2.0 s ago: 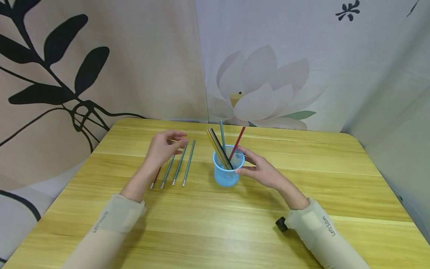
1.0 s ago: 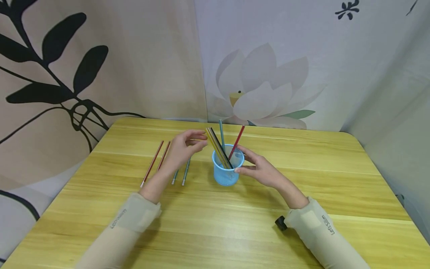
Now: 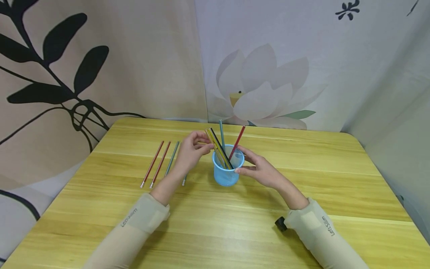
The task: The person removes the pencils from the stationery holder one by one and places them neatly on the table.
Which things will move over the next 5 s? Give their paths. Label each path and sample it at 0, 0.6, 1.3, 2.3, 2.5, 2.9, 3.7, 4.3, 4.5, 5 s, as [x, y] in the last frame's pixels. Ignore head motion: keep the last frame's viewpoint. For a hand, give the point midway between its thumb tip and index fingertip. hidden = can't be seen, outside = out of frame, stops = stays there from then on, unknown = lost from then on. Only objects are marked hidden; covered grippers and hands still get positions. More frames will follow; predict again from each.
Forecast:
yellow pencil: [216, 148] [211, 144] [201, 139] [179, 130] [175, 130] [160, 129] [136, 134] [130, 141] [132, 143] [134, 152]
left hand: [207, 142] [199, 134] [187, 128] [162, 120] [157, 120] [141, 121] [120, 122] [123, 124] [125, 126] [130, 134]

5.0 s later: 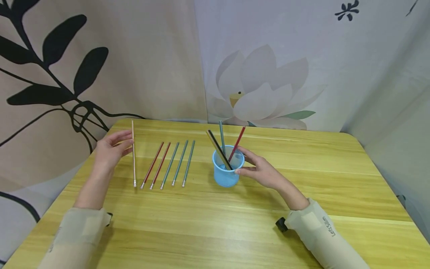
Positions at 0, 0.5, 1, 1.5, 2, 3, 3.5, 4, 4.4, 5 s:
yellow pencil: [134, 153] [135, 158] [137, 162] [139, 165] [141, 168] [144, 166] stops
left hand: [130, 135] [134, 140] [139, 146] [142, 149] [144, 151] [146, 151] [143, 147] [148, 142] [157, 137] [173, 134]

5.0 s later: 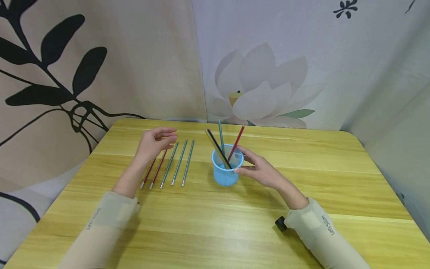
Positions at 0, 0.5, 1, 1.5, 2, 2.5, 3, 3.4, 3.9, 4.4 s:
yellow pencil: [216, 149] [216, 149] [216, 149] [217, 150] [215, 146] [202, 136] [178, 122] [155, 120] [140, 128] [132, 135]
left hand: [172, 134] [188, 135] [203, 139] [210, 143] [206, 138] [189, 125] [164, 114] [144, 111] [133, 113] [128, 120]

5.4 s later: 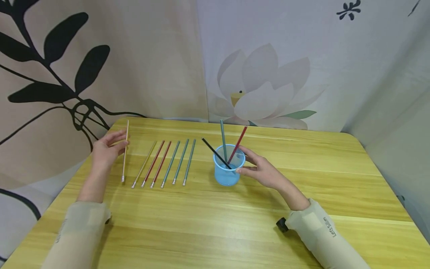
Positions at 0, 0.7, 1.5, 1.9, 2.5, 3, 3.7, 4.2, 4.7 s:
yellow pencil: [126, 151] [131, 155] [137, 162] stops
left hand: [124, 136] [130, 142] [139, 148] [140, 150] [139, 150] [138, 145] [148, 141] [158, 140] [173, 140]

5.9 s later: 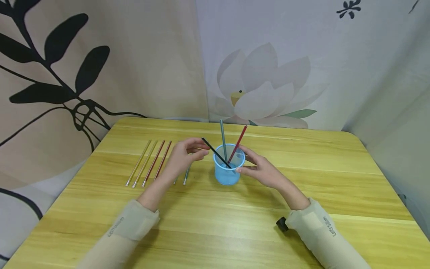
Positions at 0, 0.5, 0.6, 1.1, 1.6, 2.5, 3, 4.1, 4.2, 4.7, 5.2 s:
black pencil: [216, 152] [216, 154] [216, 153] [213, 148] [197, 139] [146, 134] [131, 140] [126, 155] [126, 155] [127, 158] [129, 161]
left hand: [204, 148] [208, 147] [208, 147] [203, 142] [186, 132] [141, 123] [127, 126] [125, 137] [126, 138] [129, 142] [132, 146]

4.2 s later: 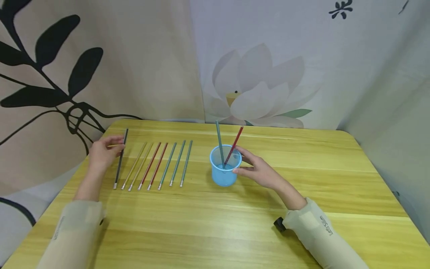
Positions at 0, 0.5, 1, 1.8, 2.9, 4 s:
black pencil: [121, 158] [123, 161] [124, 164] [125, 166] stops
left hand: [121, 141] [124, 144] [127, 149] [129, 151] [126, 145] [170, 131]

